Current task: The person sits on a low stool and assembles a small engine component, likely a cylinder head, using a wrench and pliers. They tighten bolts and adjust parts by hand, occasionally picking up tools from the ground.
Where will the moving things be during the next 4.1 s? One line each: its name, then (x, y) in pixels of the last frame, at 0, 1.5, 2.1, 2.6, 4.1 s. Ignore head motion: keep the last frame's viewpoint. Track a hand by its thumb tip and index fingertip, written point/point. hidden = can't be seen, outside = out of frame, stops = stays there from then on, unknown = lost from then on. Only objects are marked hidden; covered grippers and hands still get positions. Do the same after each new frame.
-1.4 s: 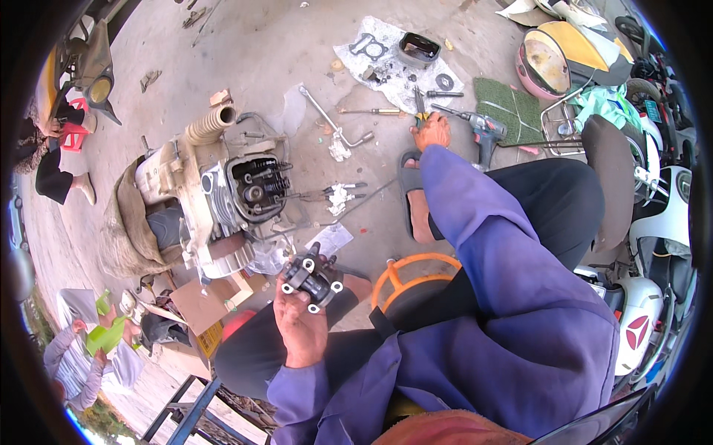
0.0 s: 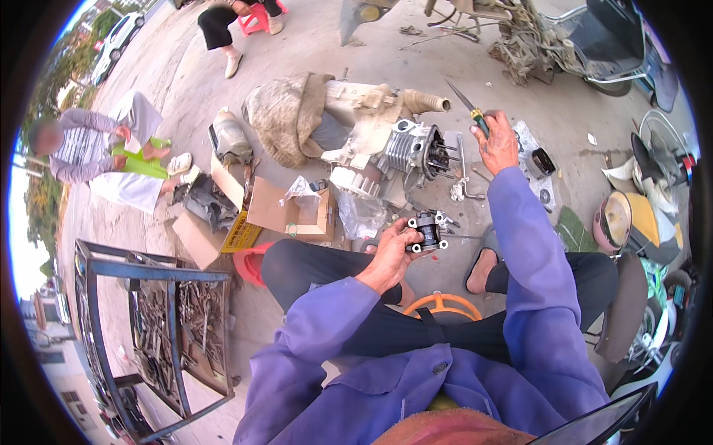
metal rocker arm and camshaft holder: (427, 231) (397, 220) (381, 211) (376, 211) (383, 211)
long-nose pliers with yellow-green handles: (475, 113) (432, 204) (419, 198) stops
left hand: (419, 239)/(422, 222) (384, 225)/(388, 217) (373, 217)/(378, 204) (367, 217)/(372, 203) (372, 215)/(381, 202)
right hand: (473, 130)/(481, 122) (418, 222)/(433, 211) (401, 214)/(415, 209) (408, 215)/(421, 208) (410, 216)/(421, 212)

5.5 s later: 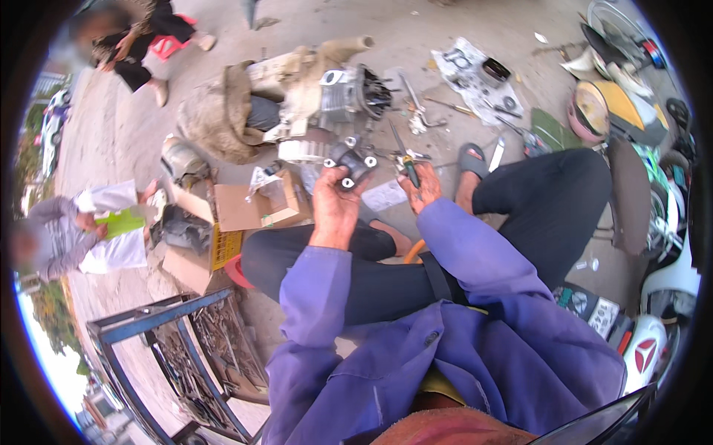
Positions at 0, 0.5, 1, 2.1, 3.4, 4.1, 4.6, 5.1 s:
metal rocker arm and camshaft holder: (350, 162) (369, 176) (366, 166) (382, 143) (396, 133) (402, 132) (396, 131) (394, 131)
long-nose pliers with yellow-green handles: (407, 159) (438, 137) hidden hidden hidden hidden (437, 144) (437, 144)
small metal shaft pin: hidden hidden (382, 105) (407, 143) hidden hidden (427, 122) (425, 127)
left hand: (336, 172)/(342, 161) (360, 184)/(359, 171) (359, 175)/(358, 163) (368, 150)/(367, 133) (397, 140)/(383, 124) (393, 141)/(383, 128) (384, 142)/(382, 121) (381, 143)/(378, 119)
right hand: (400, 180)/(406, 169) (434, 141)/(445, 137) (375, 110)/(382, 103) (415, 143)/(412, 133) (419, 157)/(418, 150) (414, 155)/(415, 147) (436, 127)/(432, 117) (433, 132)/(431, 122)

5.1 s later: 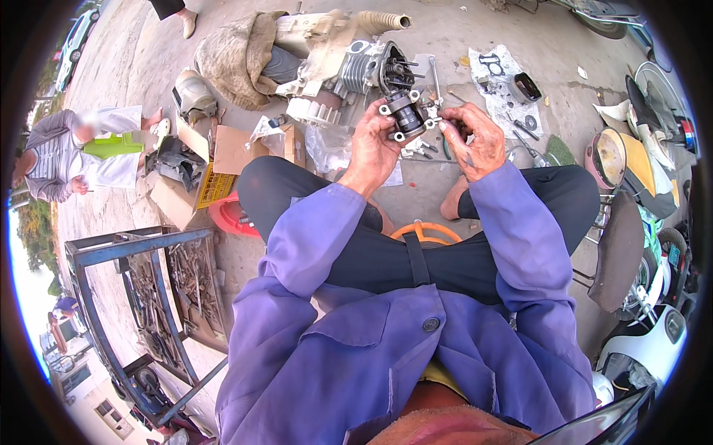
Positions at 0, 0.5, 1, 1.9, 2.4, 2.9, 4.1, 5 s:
left hand: (391, 122)/(394, 99) (386, 124)/(391, 96) (395, 126)/(393, 98) (410, 124)/(400, 101) (409, 124)/(399, 102) (405, 123)/(398, 101) (398, 130)/(402, 113) (396, 128)/(409, 122)
right hand: (444, 126)/(445, 116) (443, 129)/(445, 118) (442, 137)/(447, 130) (440, 139)/(448, 131) (440, 138)/(441, 127) (439, 133)/(431, 125) (436, 135)/(431, 134) (434, 137)/(435, 133)

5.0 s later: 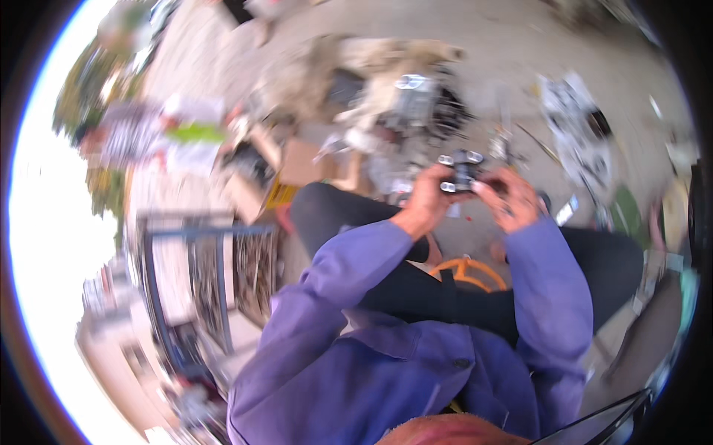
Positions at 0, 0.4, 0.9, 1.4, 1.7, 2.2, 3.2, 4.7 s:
metal rocker arm and camshaft holder: (461, 172) (472, 161) (448, 137) (439, 128) (444, 136) (450, 152) (478, 169) (484, 164)
left hand: (450, 169)/(465, 164) (458, 163)/(459, 149) (432, 146)/(428, 137) (417, 149)/(413, 137) (418, 154)/(412, 145) (435, 159)/(440, 134) (462, 167)/(472, 144) (461, 159)/(491, 158)
right hand: (482, 188)/(485, 182) (500, 166)/(497, 159) (496, 143)/(481, 126) (491, 129)/(478, 113) (489, 139)/(478, 122) (491, 159)/(490, 145) (497, 164)/(501, 156) (474, 189)/(502, 146)

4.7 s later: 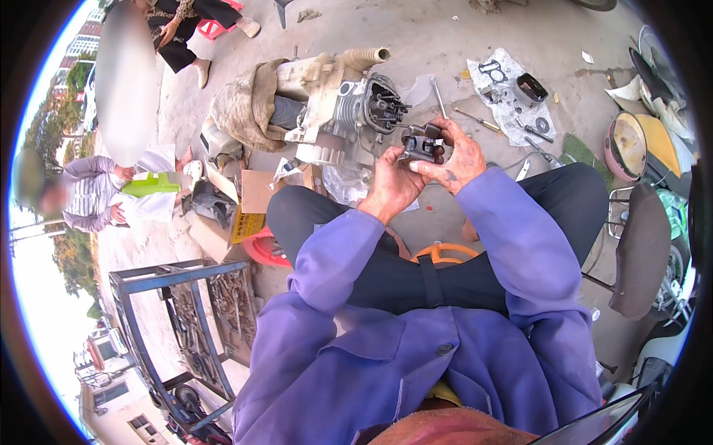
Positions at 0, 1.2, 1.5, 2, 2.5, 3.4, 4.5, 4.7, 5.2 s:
left hand: (401, 147)/(428, 139) (397, 140)/(421, 131) (395, 139)/(421, 131) (401, 135)/(413, 125) (405, 138)/(405, 127) (408, 139)/(422, 131) (413, 142)/(414, 129) (412, 142)/(411, 127) (409, 138)/(401, 124)
right hand: (418, 168)/(435, 124) (420, 164)/(429, 114) (423, 162)/(429, 116) (428, 157)/(435, 111) (428, 162)/(436, 115) (428, 169)/(435, 119) (427, 168)/(433, 114) (429, 167)/(433, 114) (434, 156)/(438, 136)

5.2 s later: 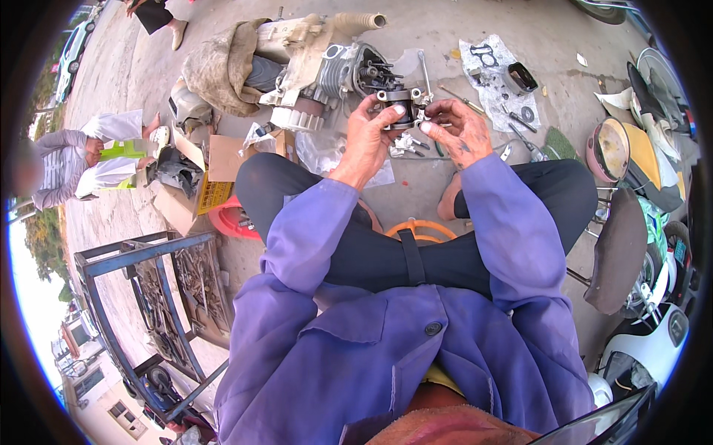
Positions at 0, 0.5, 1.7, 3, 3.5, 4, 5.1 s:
metal rocker arm and camshaft holder: (400, 109) (404, 109) (409, 112) (355, 117) (349, 141) (365, 119) (385, 119)
long-nose pliers with yellow-green handles: hidden (436, 142) hidden (439, 128) (440, 131) (466, 121) (410, 187)
left hand: (399, 108)/(390, 94) (398, 108)/(398, 97) (406, 111)/(402, 100) (342, 117)/(350, 99) (332, 140)/(336, 118) (349, 119)/(363, 101) (367, 116)/(380, 109)
right hand: (424, 130)/(429, 110) (425, 128)/(427, 120) (427, 135)/(438, 128) (442, 145)/(446, 140) (436, 152)/(450, 137) (456, 126)/(466, 126) (434, 193)/(429, 214)

